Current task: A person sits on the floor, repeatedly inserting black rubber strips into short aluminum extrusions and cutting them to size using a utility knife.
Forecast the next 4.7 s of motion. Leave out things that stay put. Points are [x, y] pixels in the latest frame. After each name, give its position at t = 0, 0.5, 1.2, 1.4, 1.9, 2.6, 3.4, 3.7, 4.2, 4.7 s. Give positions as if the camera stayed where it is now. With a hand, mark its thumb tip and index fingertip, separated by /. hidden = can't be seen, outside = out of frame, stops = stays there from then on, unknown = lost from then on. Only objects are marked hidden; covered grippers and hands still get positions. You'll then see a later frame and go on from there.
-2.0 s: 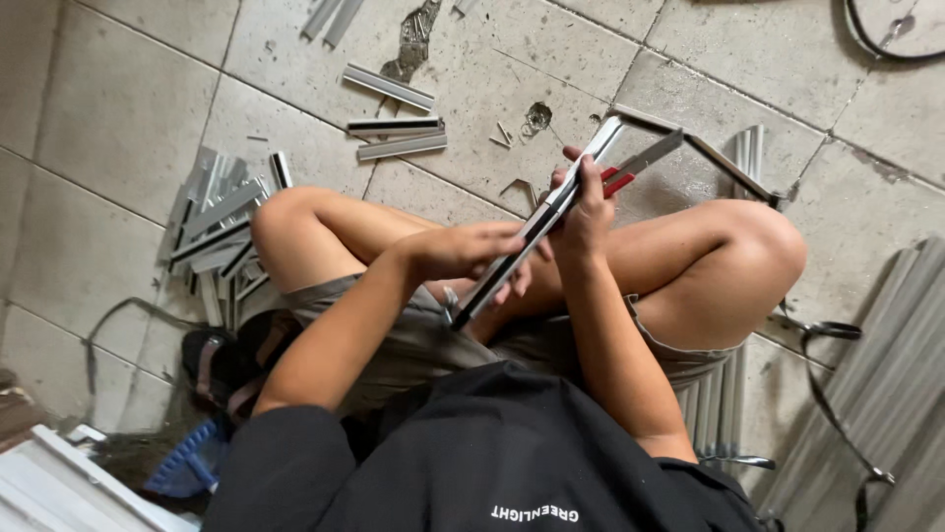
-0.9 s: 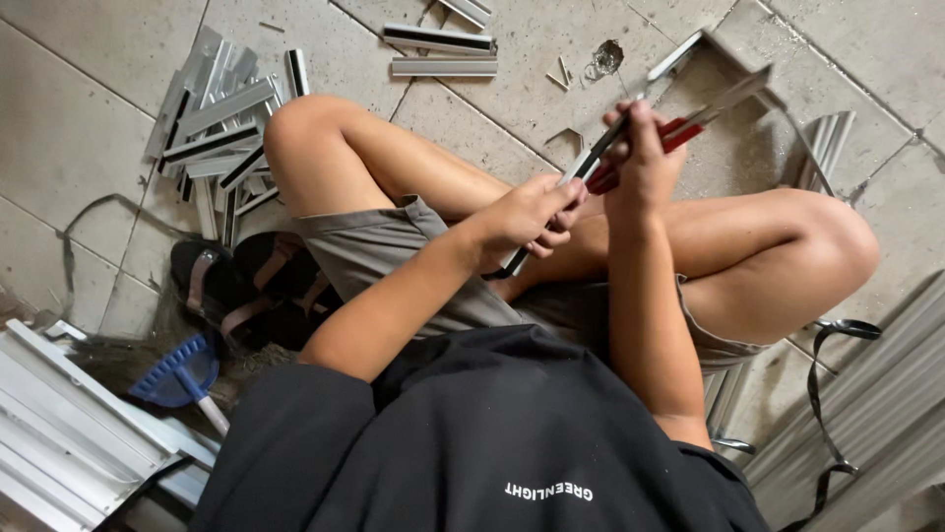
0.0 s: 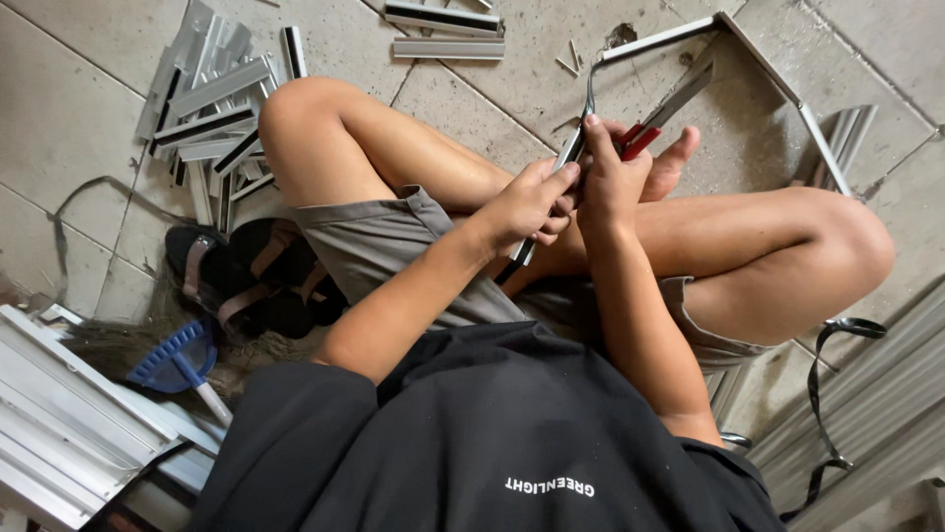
red utility knife: [644, 134] [628, 128] [624, 124] [625, 124] [628, 124] [615, 124] [604, 125] stops
long black rubber strip: [814, 384] [803, 375] [804, 374] [804, 375] [805, 376] [798, 373] [785, 376] stops
short aluminum extrusion: [552, 192] [543, 207] [545, 212] [546, 211] [549, 213] [538, 205] [533, 200] stops
short aluminum extrusion: [657, 38] [644, 37] [632, 43] stops
short aluminum extrusion: [760, 59] [753, 57] [760, 66] [761, 66] [762, 70] [745, 59] [730, 57] stops
left hand: [576, 161]/[580, 183] [566, 169]/[571, 190] [562, 183]/[556, 204] [563, 185]/[555, 205] [565, 191]/[559, 211] [551, 170]/[552, 196] [545, 160]/[545, 190] stops
right hand: [580, 119]/[582, 121] [578, 112]/[577, 120] [579, 114]/[577, 120] [581, 112]/[578, 118] [588, 110]/[585, 118] [565, 110]/[561, 131] [555, 118]/[563, 147] [557, 118]/[563, 145] [550, 120]/[558, 145] [549, 120]/[560, 146]

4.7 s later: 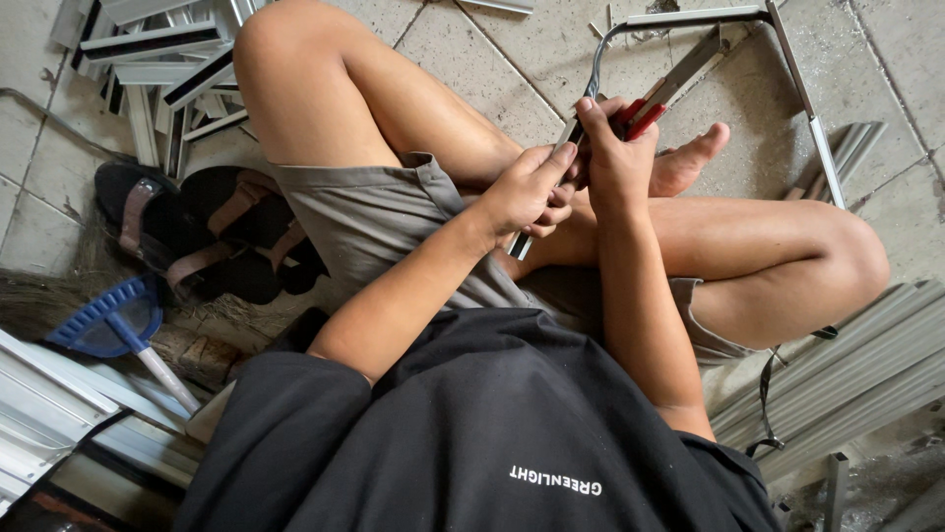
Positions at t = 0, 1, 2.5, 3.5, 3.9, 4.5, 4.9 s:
red utility knife: [647, 114] [639, 108] [645, 159] [841, 171] [692, 151] [779, 164] [781, 158]
long black rubber strip: [765, 384] [767, 384] [822, 420] [864, 408] [933, 425] [936, 385] [923, 366]
short aluminum extrusion: [694, 18] [693, 18] [630, 108] [661, 71] [758, 170] [831, 183] [828, 178]
short aluminum extrusion: [791, 61] [792, 61] [748, 154] [781, 107] [893, 138] [934, 169] [916, 151]
short aluminum extrusion: [827, 163] [826, 161] [822, 191] [822, 191] [824, 168] [828, 133] [831, 108]
left hand: [572, 141]/[570, 174] [571, 143]/[565, 171] [446, 139]/[457, 149] [665, 81]/[662, 65] [732, 103]/[729, 110] [697, 154]/[680, 164] [689, 161]/[670, 175]
right hand: [584, 98]/[592, 129] [584, 96]/[588, 125] [666, 150]/[628, 156] [888, 204]/[841, 148] [755, 107]/[710, 71] [773, 117]/[731, 120] [775, 118]/[734, 126]

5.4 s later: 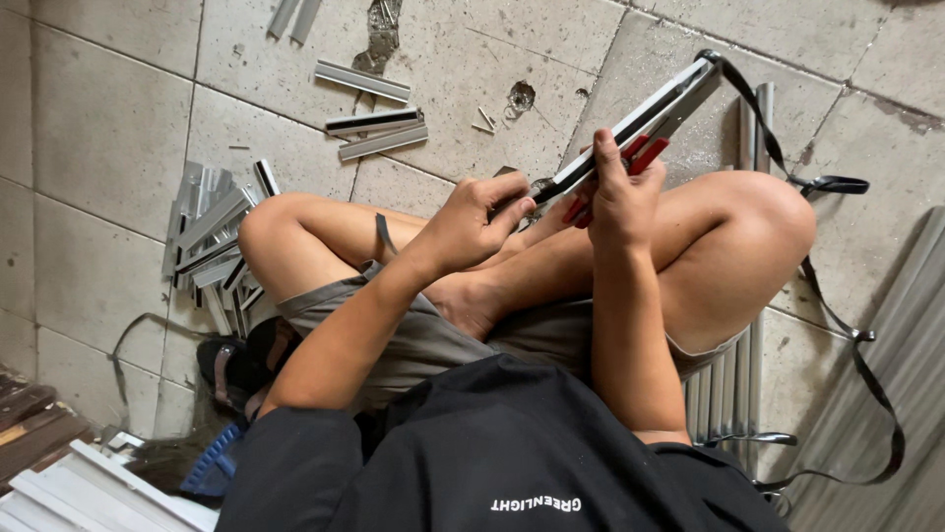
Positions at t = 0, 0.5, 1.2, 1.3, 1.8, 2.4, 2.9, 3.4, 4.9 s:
red utility knife: [641, 151] [630, 148] [577, 168] [579, 169] [607, 154] [572, 171] [545, 181] [553, 173] [552, 173]
long black rubber strip: [811, 278] [814, 269] [829, 272] [829, 270] [826, 278] [804, 295] [775, 299] [779, 300] [785, 306]
short aluminum extrusion: [564, 179] [555, 181] [503, 226] [505, 226] [488, 258] [485, 261] [472, 250] [477, 244] [473, 212]
short aluminum extrusion: [638, 120] [627, 114] [584, 134] [588, 131] [613, 112] [566, 124] [553, 116] [560, 109] [568, 111]
short aluminum extrusion: [690, 80] [694, 61] [661, 72] [665, 70] [697, 52] [674, 70] stops
left hand: [527, 201]/[521, 215] [529, 203]/[529, 215] [527, 189]/[525, 208] [524, 197]/[524, 211] [509, 228]/[514, 242] [516, 209]/[518, 228] [511, 205]/[513, 217] [511, 196]/[516, 215] [484, 192]/[496, 205]
right hand: [603, 135]/[587, 156] [598, 128]/[594, 153] [530, 155]/[544, 169] [534, 149]/[542, 159] [566, 127]/[571, 143] [506, 163]/[523, 170] [476, 179]/[489, 182] [488, 167]/[495, 172] [488, 170]/[497, 177]

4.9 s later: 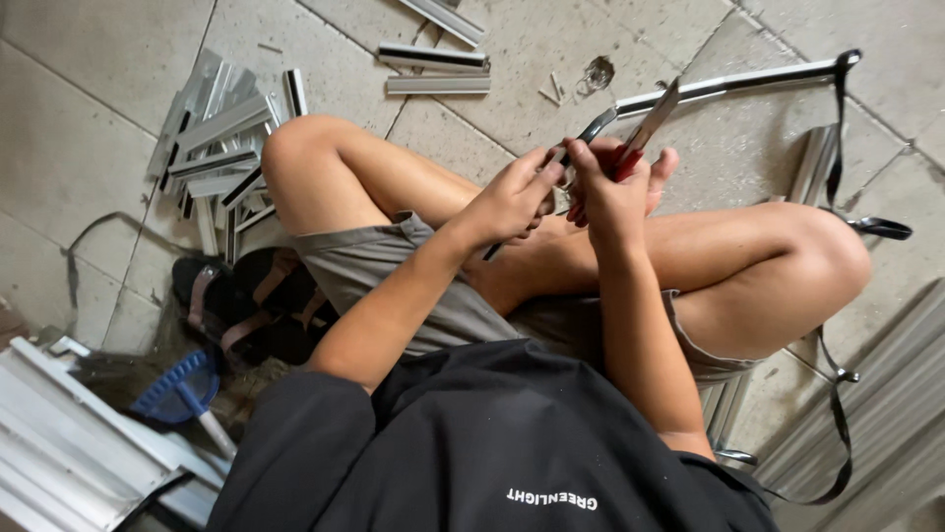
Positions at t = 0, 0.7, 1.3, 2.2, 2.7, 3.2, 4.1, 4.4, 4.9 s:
red utility knife: [628, 158] [582, 168] [592, 158] [603, 151] [620, 137] [654, 153] [667, 140] [701, 142] [735, 140]
long black rubber strip: [822, 340] [810, 344] [835, 332] [835, 332] [835, 332] [827, 325] [881, 346] [869, 348] [846, 353]
short aluminum extrusion: [543, 180] [500, 174] [489, 157] [351, 117] [285, 134] [234, 148] stops
short aluminum extrusion: [667, 96] [646, 115] [642, 94] [642, 94] [642, 94] [634, 99] [592, 177] [608, 185] [608, 210]
short aluminum extrusion: [780, 74] [741, 85] [751, 83] [751, 83] [751, 83] [740, 90] [684, 79] [703, 80] [732, 77]
left hand: [556, 162]/[562, 178] [532, 157]/[529, 188] [526, 142]/[527, 181] [375, 132]/[385, 100] [257, 84]/[240, 54] [608, 127]/[609, 92] [580, 179]/[580, 208] [582, 203]/[574, 232] [578, 227]/[564, 256]
right hand: [560, 140]/[566, 149] [575, 166]/[581, 195] [597, 138]/[584, 172] [615, 120]/[566, 159] [652, 108]/[579, 136] [701, 139]/[637, 125] [636, 113]/[638, 120] [662, 116]/[664, 127] [707, 105]/[711, 128]

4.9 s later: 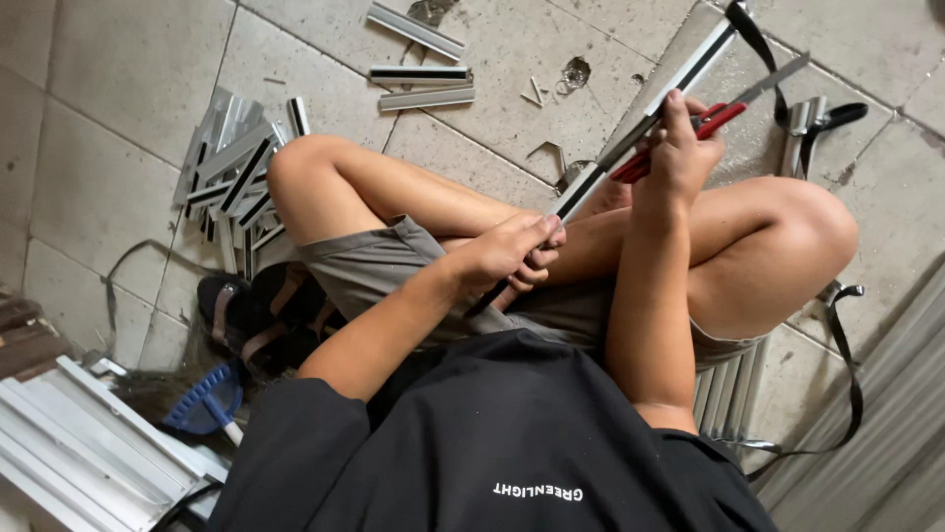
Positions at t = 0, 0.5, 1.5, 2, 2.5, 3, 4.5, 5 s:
red utility knife: [709, 121] [649, 146] [619, 139] [632, 139] [636, 143] [639, 124] [625, 138] [629, 136]
long black rubber strip: [836, 318] [847, 340] [868, 332] [873, 317] [864, 319] [837, 316] [834, 298] [830, 295]
short aluminum extrusion: [580, 192] [566, 197] [555, 206] [559, 224] [555, 236] [561, 196] [568, 196] [569, 192]
short aluminum extrusion: [697, 62] [666, 81] [637, 78] [651, 66] [656, 64] [631, 62] [643, 63] [646, 60]
left hand: [559, 215]/[548, 244] [557, 210]/[558, 238] [545, 228]/[547, 250] [547, 246]/[549, 272] [547, 256]/[550, 280] [558, 177]/[567, 211] [578, 165]/[582, 198] [577, 170]/[584, 204]
right hand: [678, 91]/[684, 113] [639, 121]/[625, 131] [592, 121]/[590, 130] [603, 119]/[602, 131] [609, 116]/[613, 131] [604, 99]/[597, 113] [589, 123]/[592, 133] [593, 126]/[590, 135]

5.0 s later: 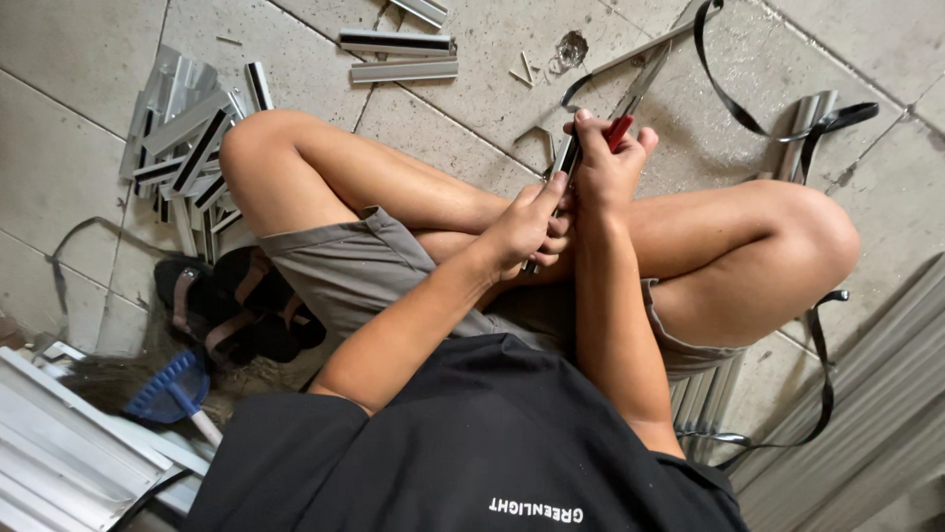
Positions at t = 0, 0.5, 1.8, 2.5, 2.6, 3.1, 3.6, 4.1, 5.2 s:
red utility knife: [620, 129] [623, 132] [612, 136] [611, 137] [603, 136] [597, 137] [589, 140] [573, 180] [527, 218]
long black rubber strip: [815, 318] [813, 321] [811, 331] [785, 341] [778, 340] [763, 345] [754, 350] [760, 347] [772, 346]
short aluminum extrusion: [554, 192] [558, 191] [546, 192] [539, 195] [534, 195] [528, 197] [516, 205] [493, 190] [450, 237]
short aluminum extrusion: [644, 47] [642, 54] [639, 55] [640, 50] [631, 52] [625, 54] [623, 52] [615, 66] [558, 147]
left hand: [563, 170]/[569, 206] [565, 172]/[570, 208] [551, 162]/[556, 200] [543, 161]/[546, 196] [542, 160]/[546, 196] [538, 163]/[542, 198] [526, 165]/[532, 203] [504, 169]/[512, 196] [480, 225]/[457, 269]
right hand: [583, 116]/[579, 125] [587, 114]/[582, 125] [564, 117]/[571, 127] [572, 124]/[576, 134] [568, 123]/[572, 136] [567, 124]/[564, 151] [553, 130]/[559, 153] [543, 173]/[547, 185] [514, 241]/[535, 227]

